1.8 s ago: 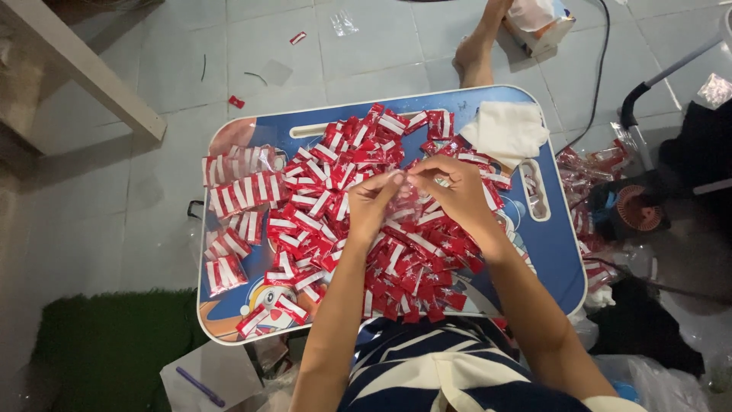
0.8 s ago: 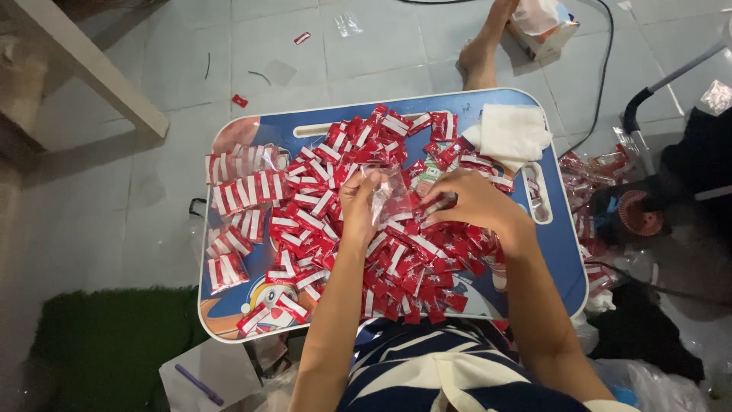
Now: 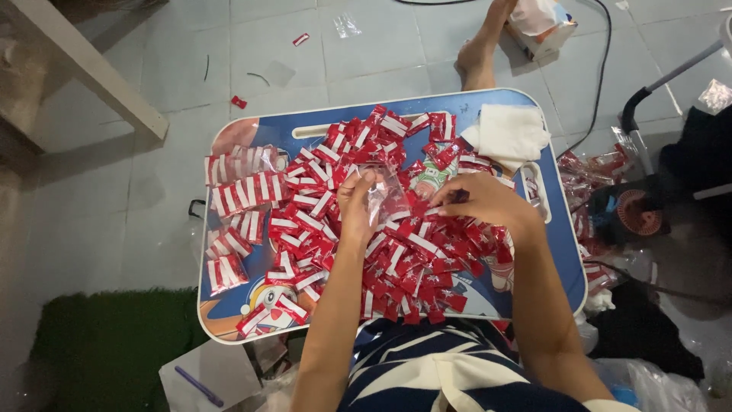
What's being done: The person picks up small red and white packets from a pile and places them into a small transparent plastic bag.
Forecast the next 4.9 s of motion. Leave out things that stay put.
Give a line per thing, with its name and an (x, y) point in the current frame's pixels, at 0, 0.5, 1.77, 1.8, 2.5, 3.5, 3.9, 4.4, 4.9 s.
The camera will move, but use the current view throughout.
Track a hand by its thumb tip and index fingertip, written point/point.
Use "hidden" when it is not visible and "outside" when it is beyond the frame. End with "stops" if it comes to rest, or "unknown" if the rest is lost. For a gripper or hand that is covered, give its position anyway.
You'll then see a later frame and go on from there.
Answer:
small transparent plastic bag: (387, 196) (387, 196) (396, 207) (396, 207) (405, 210) stops
red and white packet: hidden hidden (458, 141) (459, 141) (452, 148) (422, 172) (434, 172) (426, 183) (420, 196)
left hand: (370, 173)/(371, 172) (371, 172)/(371, 171) (393, 185)/(391, 181) (394, 185)/(391, 181) (412, 194)/(405, 185) (416, 200)/(408, 189) (412, 196)/(405, 187) (412, 195)/(406, 187) (414, 198)/(416, 187)
right hand: (435, 210)/(435, 201) (432, 216)/(431, 208) (472, 148)/(467, 136) (473, 148)/(469, 135) (466, 153)/(468, 137) (436, 173)/(434, 155) (450, 171)/(447, 154) (440, 180)/(434, 165) (434, 185)/(429, 177)

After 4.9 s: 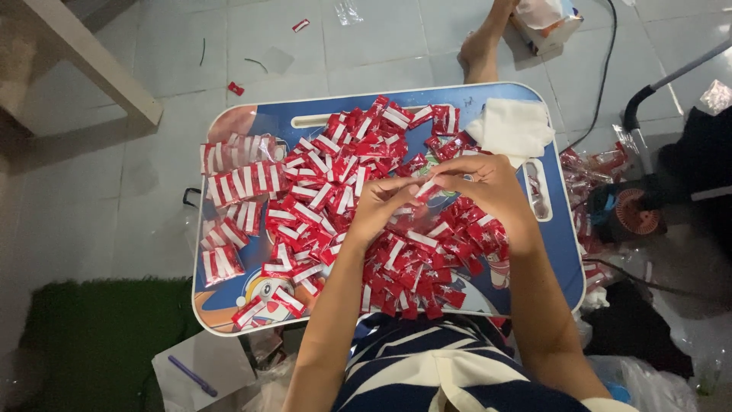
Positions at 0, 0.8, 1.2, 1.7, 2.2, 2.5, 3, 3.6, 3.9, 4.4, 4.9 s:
small transparent plastic bag: (411, 207) (421, 214) (424, 192) (418, 190) (420, 184) (423, 187) (421, 185) (427, 184) (428, 184) (426, 187) (395, 162)
red and white packet: (424, 189) (419, 208) (412, 189) (409, 179) (416, 173) (418, 173) (415, 172) (413, 170) (411, 170) (413, 172) (376, 153)
left hand: (417, 191)/(420, 180) (428, 199)/(428, 187) (418, 187)/(413, 166) (420, 189)/(412, 163) (415, 183)/(410, 173) (420, 184)/(413, 178) (410, 178)/(411, 182) (417, 182)/(415, 182) (417, 182)/(417, 179) (412, 180)/(413, 185) (374, 163)/(381, 165)
right hand: (439, 178)/(434, 170) (438, 195)/(434, 185) (444, 183)/(442, 175) (427, 184)/(427, 177) (440, 181)/(434, 172) (435, 182)/(431, 172) (436, 178)/(432, 170) (431, 175)/(433, 169) (431, 176)/(431, 170) (430, 177)/(429, 174) (416, 207)/(418, 184)

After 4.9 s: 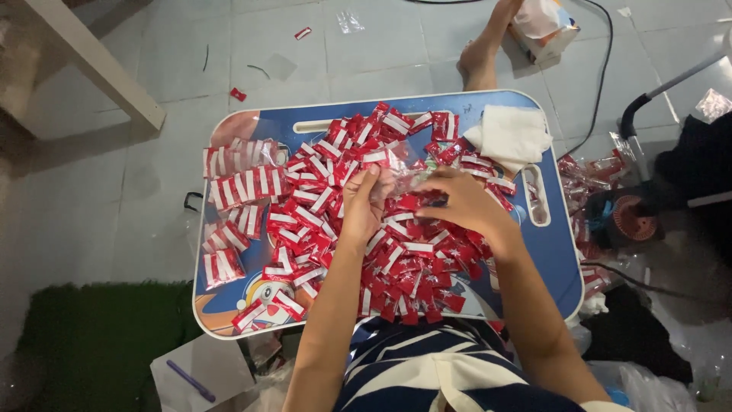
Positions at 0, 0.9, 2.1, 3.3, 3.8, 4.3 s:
small transparent plastic bag: (393, 167) (399, 167) (407, 168) (412, 177) (409, 175) (401, 167)
red and white packet: (375, 158) (379, 157) (387, 159) (399, 166) (393, 164) (383, 157)
red and white packet: hidden (449, 156) (446, 169) (425, 180) (434, 178) (472, 154)
left hand: (374, 168)/(380, 170) (379, 166)/(385, 170) (388, 170)/(390, 175) (400, 176)/(404, 177) (397, 173)/(401, 172) (381, 166)/(387, 174)
right hand: (414, 211)/(416, 189) (460, 156)/(462, 149) (460, 167)/(461, 161) (437, 181)/(443, 174) (446, 178)/(453, 175) (490, 148)/(488, 154)

